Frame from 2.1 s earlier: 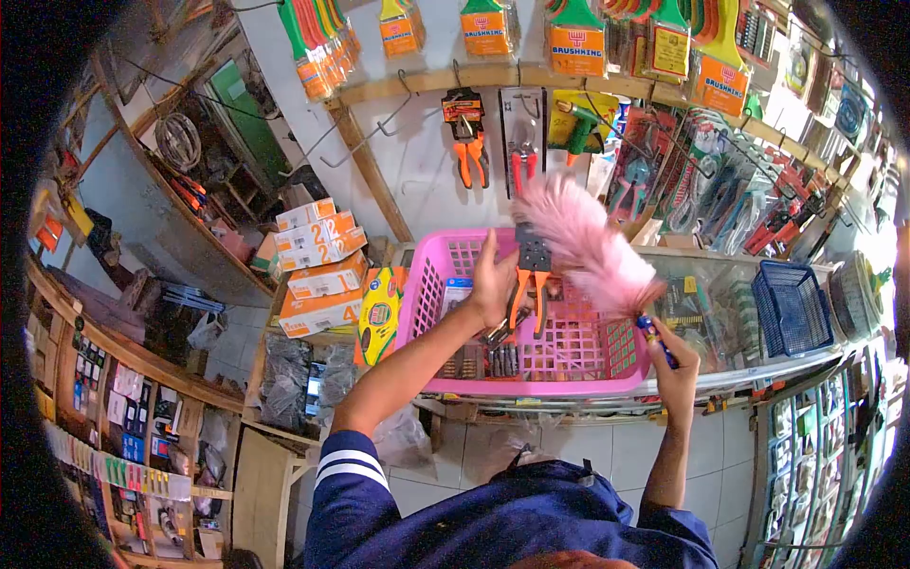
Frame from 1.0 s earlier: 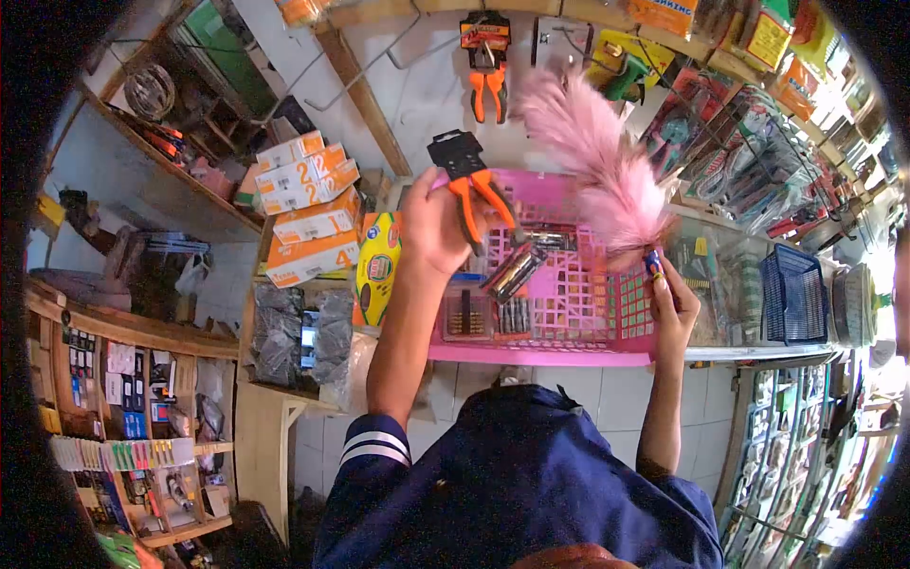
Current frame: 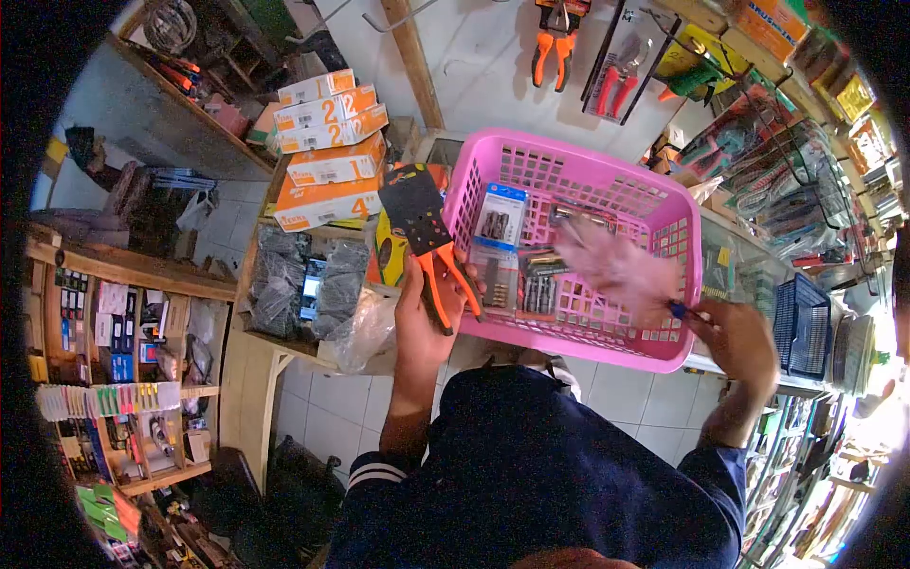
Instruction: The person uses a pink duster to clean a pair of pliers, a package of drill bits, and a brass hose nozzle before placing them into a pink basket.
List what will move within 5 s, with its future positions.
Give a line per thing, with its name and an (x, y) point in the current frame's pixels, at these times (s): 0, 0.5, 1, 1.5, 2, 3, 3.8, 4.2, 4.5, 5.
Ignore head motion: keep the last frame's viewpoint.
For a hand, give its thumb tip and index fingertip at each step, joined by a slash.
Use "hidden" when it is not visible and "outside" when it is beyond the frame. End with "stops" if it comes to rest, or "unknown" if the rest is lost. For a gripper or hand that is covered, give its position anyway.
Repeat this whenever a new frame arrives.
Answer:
pink feather duster: (623, 267) (598, 277) (598, 277) (598, 277) (636, 271) (692, 261) (594, 276) (640, 238) (592, 266) (578, 288)
orange-handled pliers on a card: (431, 245) (430, 239) (424, 239) (426, 240) (429, 240) (482, 244) (530, 274) (540, 254) (516, 277) (527, 208)
blue and white package of bits: (499, 218) (499, 218) (503, 217) (538, 229) (533, 240) (537, 223) stops
left hand: (407, 258)/(443, 239) (406, 252)/(441, 236) (402, 251)/(436, 235) (405, 252)/(441, 237) (407, 250)/(442, 236) (446, 252)/(474, 244) (509, 260)/(538, 264) (508, 248)/(539, 257) (498, 248)/(522, 248) (491, 249)/(516, 247)
right hand: (696, 319)/(698, 313) (600, 255)/(607, 239) (496, 212)/(517, 217) (528, 217)/(544, 204) (524, 249)/(512, 222) (718, 372)/(725, 350) (672, 362)/(680, 332) (677, 358)/(688, 328) (673, 359)/(682, 327) (670, 366)/(676, 337)

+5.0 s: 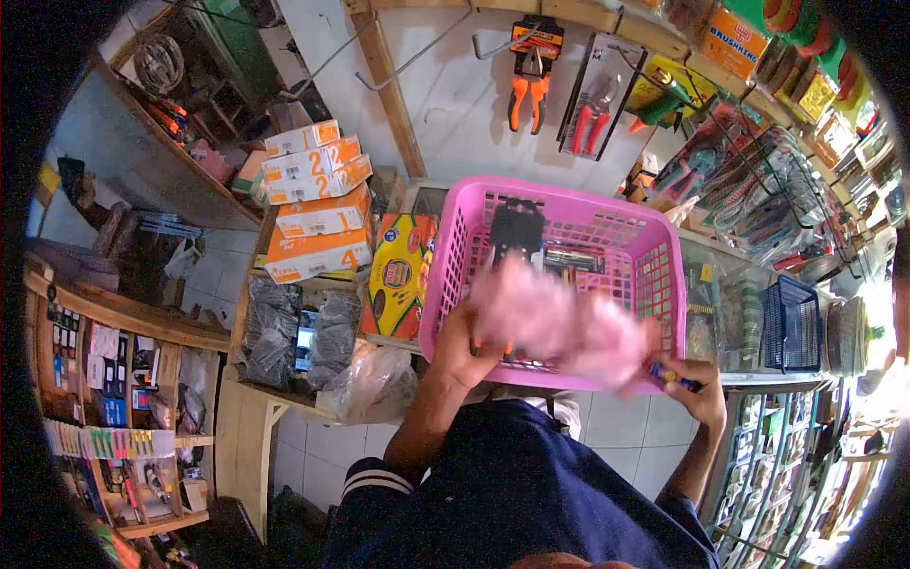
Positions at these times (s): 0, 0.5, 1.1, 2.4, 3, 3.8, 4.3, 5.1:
pink feather duster: (569, 324) (579, 355) (587, 322) (596, 264) (584, 290) (550, 310) (544, 338) (557, 318)
orange-handled pliers on a card: (515, 253) (510, 267) (507, 266) (522, 301) (518, 316) (522, 244) (508, 259) (521, 249)
left hand: (484, 295)/(507, 291) (480, 287)/(502, 276) (494, 296)/(501, 275) (493, 300)/(513, 293) (505, 320)/(519, 295) (486, 314)/(503, 292) (465, 297)/(495, 287) (472, 290)/(509, 307)
right hand: (664, 386)/(667, 357) (684, 404)/(686, 373) (681, 405)/(686, 370) (667, 374)/(675, 343) (682, 379)/(685, 349) (660, 375)/(665, 345) (657, 382)/(655, 356) (653, 385)/(651, 358)

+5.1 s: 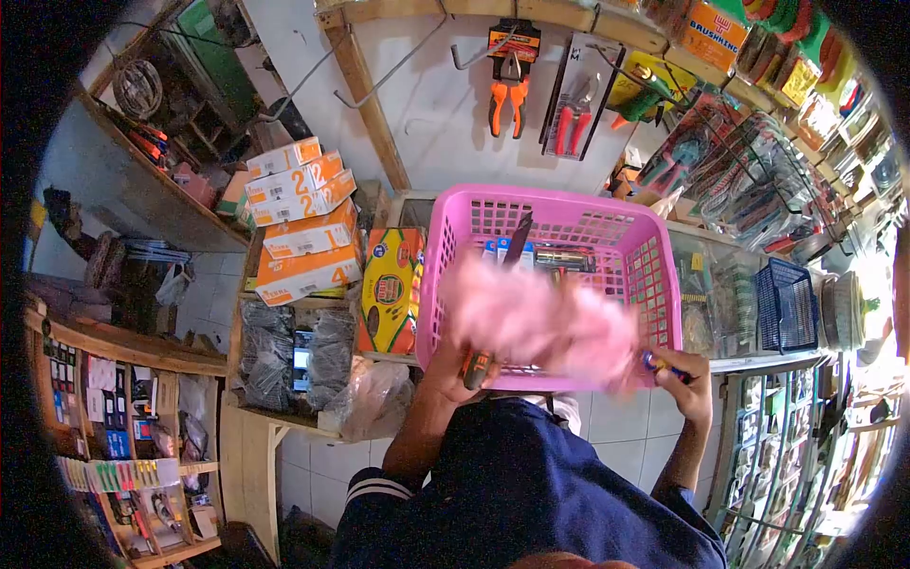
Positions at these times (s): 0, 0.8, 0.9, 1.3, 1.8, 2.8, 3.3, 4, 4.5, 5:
pink feather duster: (552, 320) (559, 297) (534, 341) (549, 300) (534, 361) (567, 326) (576, 306) (596, 272) (560, 314) (554, 346)
orange-handled pliers on a card: (512, 256) (469, 329) (487, 264) (475, 338) (479, 275) (502, 308) (508, 331) (534, 318) (515, 343) (502, 274)
left hand: (466, 301)/(504, 315) (460, 309)/(482, 321) (474, 307)/(497, 314) (465, 306)/(487, 312) (464, 301)/(501, 290) (485, 313)/(512, 308) (488, 312)/(522, 323) (531, 334)/(543, 326) (488, 309)/(526, 310) (490, 316)/(530, 315)
right hand: (653, 380)/(649, 354) (655, 374)/(653, 346) (654, 379)/(650, 351) (654, 377)/(652, 351) (651, 384)/(650, 357) (668, 389)/(669, 362) (670, 377)/(669, 352) (680, 363)/(684, 335) (663, 381)/(661, 359) (663, 394)/(656, 372)

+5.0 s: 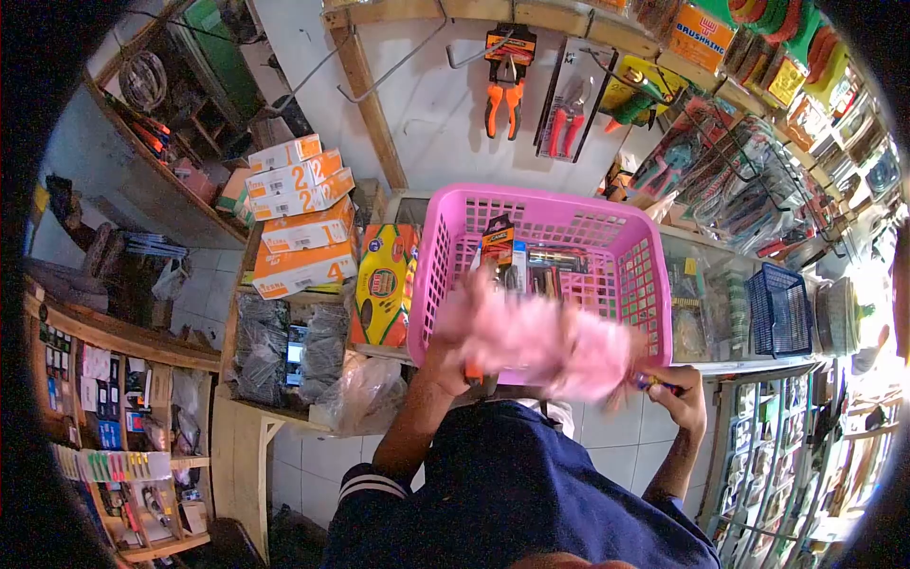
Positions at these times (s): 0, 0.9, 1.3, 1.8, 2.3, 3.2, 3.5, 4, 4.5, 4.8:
pink feather duster: (543, 341) (566, 327) (575, 361) (580, 348) (576, 343) (570, 366) (580, 317) (537, 277) (540, 260) (552, 258)
orange-handled pliers on a card: (492, 267) (490, 295) (495, 287) (492, 287) (487, 286) (488, 282) (480, 281) (502, 326) (500, 308) (492, 293)
left hand: (480, 307)/(520, 309) (467, 288)/(512, 291) (487, 297)/(508, 285) (499, 300)/(503, 276) (479, 301)/(501, 287) (480, 294)/(496, 276) (461, 282)/(497, 278) (478, 309)/(523, 324) (471, 302)/(522, 317) (461, 292)/(503, 295)
right hand: (652, 391)/(645, 369) (657, 399)/(654, 379) (677, 415)/(682, 388) (679, 410)/(685, 379) (675, 411)/(682, 380) (677, 407)/(683, 375) (698, 363)/(700, 338) (647, 337)/(646, 309) (643, 332)/(642, 307) (646, 342)/(642, 321)

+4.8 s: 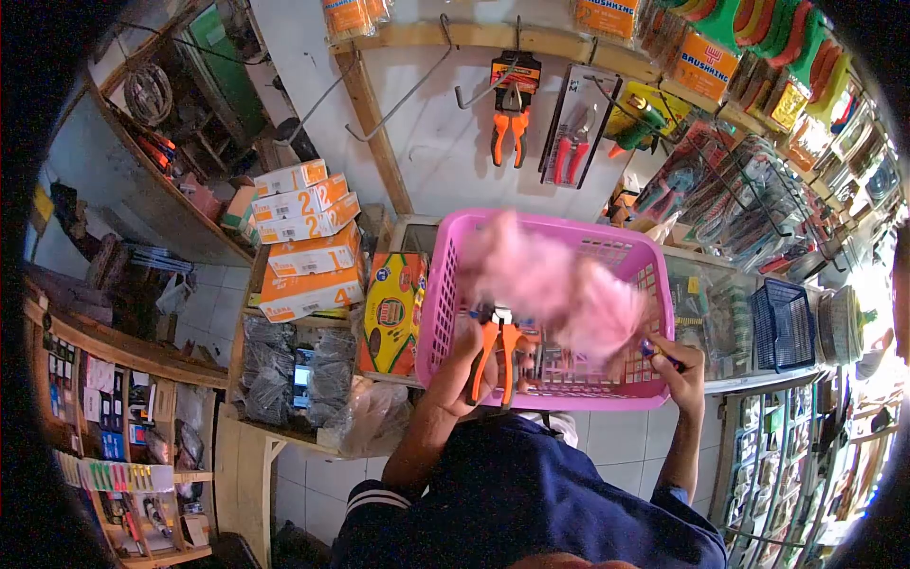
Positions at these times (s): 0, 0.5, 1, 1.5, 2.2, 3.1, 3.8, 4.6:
pink feather duster: (557, 287) (565, 325) (557, 339) (551, 368) (560, 329) (554, 341) (548, 338) (538, 389)
orange-handled pliers on a card: (499, 324) (475, 307) (480, 302) (481, 301) (500, 338) (511, 300) (513, 295) (506, 306)
left hand: (470, 325)/(510, 326) (452, 311)/(494, 308) (452, 309)/(488, 308) (450, 308)/(494, 305) (474, 322)/(496, 317) (481, 329)/(507, 321) (487, 336)/(515, 327) (481, 320)/(510, 321)
right hand: (650, 368)/(646, 348) (659, 387)/(655, 367) (656, 397)/(653, 377) (659, 397)/(656, 377) (656, 393)/(653, 371) (658, 385)/(653, 365) (660, 373)/(658, 352) (652, 396)/(648, 375)

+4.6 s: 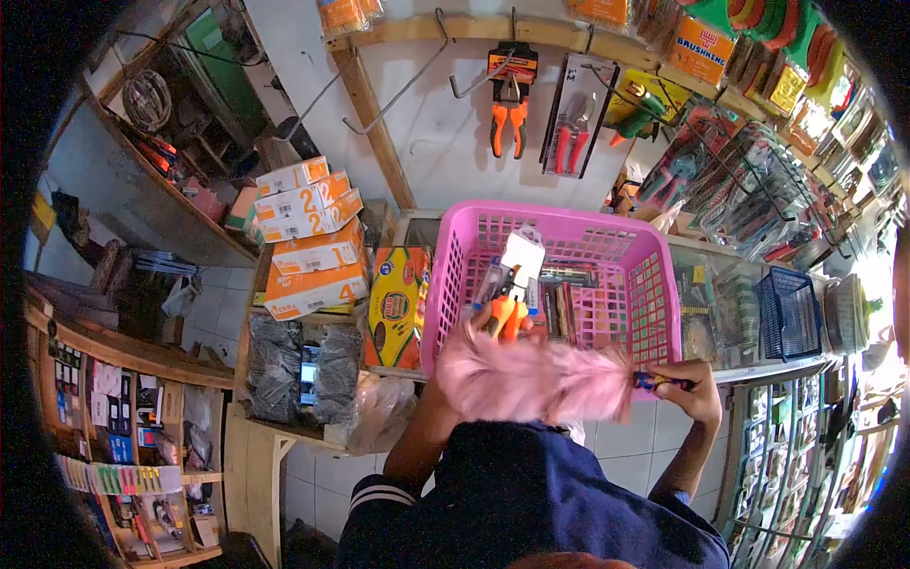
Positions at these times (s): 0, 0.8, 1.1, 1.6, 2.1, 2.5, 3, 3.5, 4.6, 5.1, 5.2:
pink feather duster: (543, 380) (551, 349) (582, 290) (559, 339) (566, 320) (585, 300) (588, 289) (590, 282) (576, 313) (587, 289) (561, 339)
orange-handled pliers on a card: (509, 296) (521, 288) (505, 319) (511, 287) (503, 341) (508, 319) (521, 321) (526, 324) (513, 318) (511, 306) (509, 280)
left hand: (485, 310)/(514, 311) (491, 301)/(521, 308) (483, 312)/(508, 315) (498, 322)/(517, 312) (498, 316)/(513, 309) (498, 316)/(514, 313) (475, 302)/(532, 313) (478, 301)/(534, 311) (468, 298)/(527, 304) (492, 312)/(523, 313) (495, 317)/(522, 317)
right hand: (659, 386)/(654, 365) (662, 377)/(659, 356) (667, 371)/(667, 348) (664, 381)/(663, 359) (669, 376)/(669, 351) (673, 380)/(672, 358) (673, 370)/(670, 350) (673, 373)/(670, 354) (673, 377)/(669, 354) (672, 375)/(668, 354) (670, 383)/(664, 365)

